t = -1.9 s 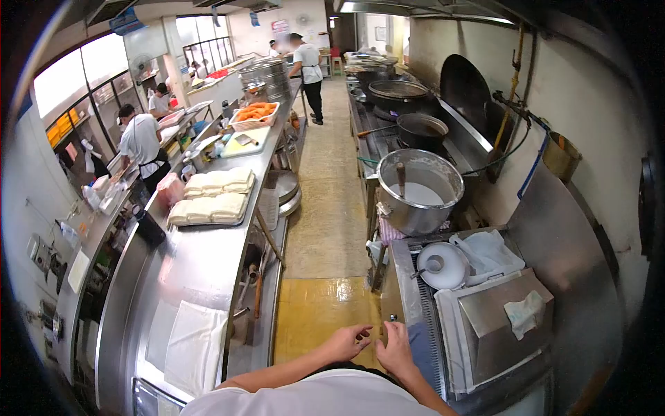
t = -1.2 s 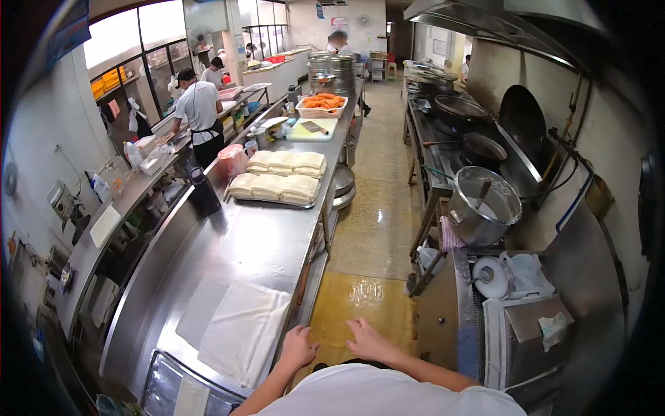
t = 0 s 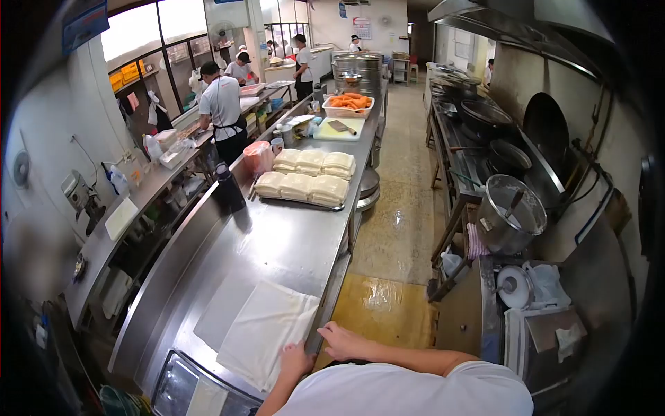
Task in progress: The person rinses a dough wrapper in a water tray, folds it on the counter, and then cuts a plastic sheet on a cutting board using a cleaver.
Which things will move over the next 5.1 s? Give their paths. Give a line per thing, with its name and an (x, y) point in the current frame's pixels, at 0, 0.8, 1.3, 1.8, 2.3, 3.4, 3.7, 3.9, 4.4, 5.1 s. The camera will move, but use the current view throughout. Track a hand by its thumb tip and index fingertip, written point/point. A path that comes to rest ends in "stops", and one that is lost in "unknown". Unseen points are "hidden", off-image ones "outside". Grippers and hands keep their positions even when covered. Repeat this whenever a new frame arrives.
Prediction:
white steaming cloth: (267, 333) (267, 333) (267, 333) (264, 330) (259, 329) (326, 349) (349, 373) (379, 403) outside hidden
left hand: (315, 357)/(302, 344) (295, 361)/(281, 350) (291, 361)/(285, 356) (273, 353)/(272, 353) (263, 366)/(260, 366) (357, 396)/(347, 401) outside outside/(345, 410) outside unknown
right hand: (328, 349)/(320, 330) (328, 350)/(318, 333) (321, 349)/(310, 332) (294, 347)/(277, 333) (293, 311)/(293, 309) (419, 311)/(419, 312) (462, 358)/(461, 358) outside outside unknown

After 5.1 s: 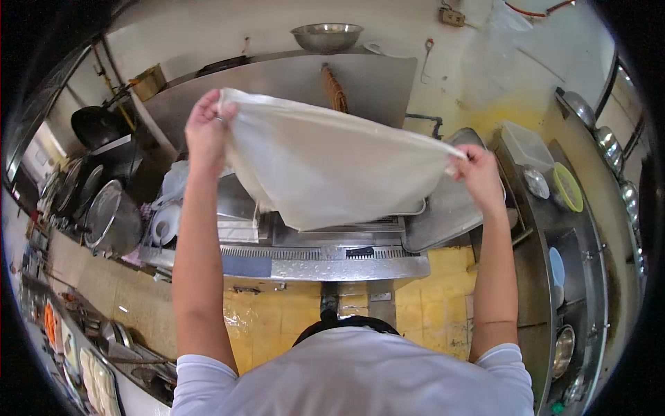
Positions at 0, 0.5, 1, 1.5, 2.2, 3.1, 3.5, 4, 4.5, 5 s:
white steaming cloth: (327, 161) (344, 171) (351, 173) (335, 162) (351, 165) (346, 168) (342, 171) (343, 187) (331, 163) (333, 167)
left hand: (232, 107)/(221, 94) (319, 192)/(316, 193) (330, 193)/(330, 194) (290, 129)/(294, 122) (331, 139)/(335, 132) (328, 140)/(332, 133) (319, 145)/(322, 139) (322, 192)/(317, 196) (300, 128)/(303, 120) (294, 136)/(298, 128)
right hand: (452, 160)/(450, 161) (390, 205)/(387, 189) (369, 187)/(368, 185) (389, 178)/(388, 177) (345, 151)/(341, 151) (339, 150)/(335, 150) (352, 152)/(349, 150) (387, 185)/(387, 184) (358, 174)/(355, 173) (367, 170)/(368, 173)

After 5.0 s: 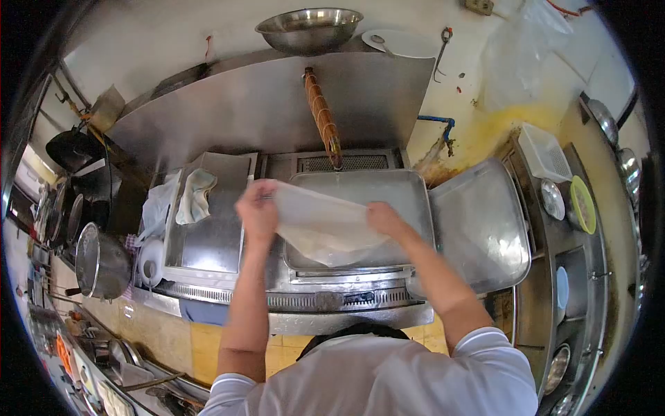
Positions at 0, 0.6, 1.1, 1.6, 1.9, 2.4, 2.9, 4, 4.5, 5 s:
white steaming cloth: (324, 225) (346, 242) (339, 229) (326, 228) (337, 238) (346, 244) (321, 231) (331, 213) (332, 219) (332, 226)
left hand: (268, 196)/(272, 185) (369, 218)/(364, 206) (345, 190)/(344, 194) (285, 185)/(286, 186) (325, 198)/(333, 187) (330, 235)/(328, 233) (261, 190)/(262, 192) (267, 158)/(268, 154) (264, 192)/(269, 178) (273, 204)/(274, 199)
right hand: (368, 212)/(369, 213) (362, 213)/(357, 204) (343, 195)/(338, 187) (385, 220)/(383, 218) (344, 222)/(342, 219) (385, 238)/(389, 238) (379, 223)/(381, 223) (399, 217)/(394, 213) (389, 213)/(387, 209) (389, 220)/(387, 218)

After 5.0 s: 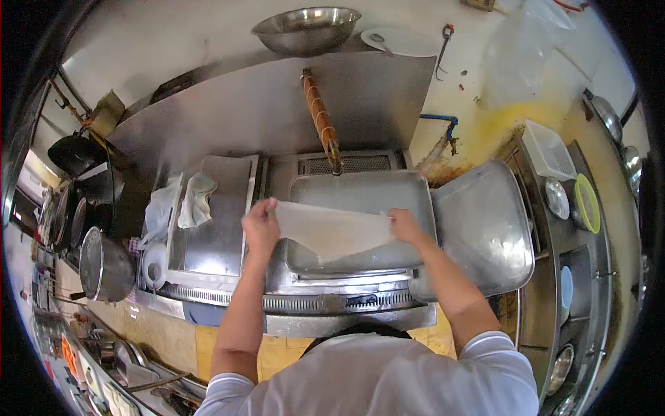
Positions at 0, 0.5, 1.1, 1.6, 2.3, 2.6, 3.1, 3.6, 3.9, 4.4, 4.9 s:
white steaming cloth: (332, 230) (359, 235) (336, 226) (321, 224) (370, 222) (372, 213) (364, 228) (358, 207) (360, 206) (357, 217) (352, 225)
left hand: (272, 209)/(274, 203) (345, 204)/(345, 203) (313, 201)/(319, 190) (288, 195)/(293, 184) (363, 236)/(360, 241) (300, 225)/(294, 221) (236, 224)/(236, 219) (335, 206)/(324, 180) (312, 232)/(314, 230) (317, 267)/(316, 258) (323, 300)/(317, 291)
right hand: (391, 222)/(389, 220) (356, 206)/(353, 201) (344, 218)/(338, 213) (340, 226)/(338, 223) (402, 182)/(403, 188) (473, 155)/(468, 162) (488, 197)/(485, 199) (400, 194)/(401, 183) (414, 242)/(413, 238) (386, 267)/(393, 268) (339, 195)/(335, 193)

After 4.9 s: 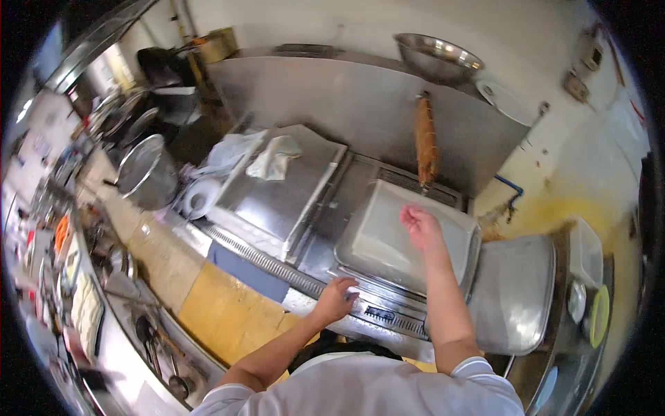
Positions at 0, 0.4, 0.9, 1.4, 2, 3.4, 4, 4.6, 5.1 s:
left hand: (357, 293)/(356, 283) (319, 308)/(324, 309) (202, 335)/(226, 318) (185, 386)/(189, 385) (183, 390)/(182, 396) outside outside outside outside
right hand: (412, 209)/(409, 206) (349, 259)/(342, 256) (234, 358)/(217, 341) (190, 380)/(181, 365) (162, 376)/(161, 375) (131, 382)/(127, 379) (118, 392)/(114, 389) outside (133, 413)/(136, 414)

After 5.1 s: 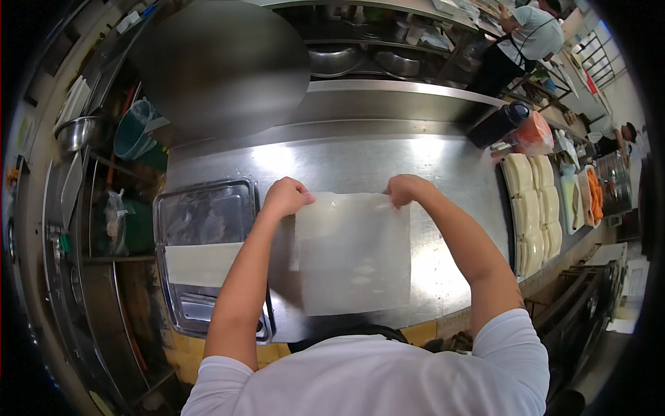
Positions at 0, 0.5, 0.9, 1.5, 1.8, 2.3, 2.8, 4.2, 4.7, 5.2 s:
translucent dough wrapper sheet: (353, 253) (356, 255) (356, 272) (354, 273) (352, 272) (352, 273) (352, 277) (360, 292) (358, 308) (355, 305)
left hand: (312, 201)/(304, 199) (313, 208)/(304, 205) (301, 274)/(299, 270) (300, 283)/(297, 279) (289, 268)/(286, 264) (313, 244)/(307, 237) (314, 251)/(308, 249) (310, 298)/(307, 290) (303, 336)/(300, 328) (298, 309)/(292, 302)
right hand: (399, 203)/(394, 201) (413, 203)/(412, 205) (417, 266)/(414, 260) (398, 254)/(415, 233) (338, 268)/(353, 242) (344, 264)/(359, 239) (333, 245)/(331, 225) (423, 281)/(422, 279) (410, 320)/(408, 310) (313, 300)/(313, 292)

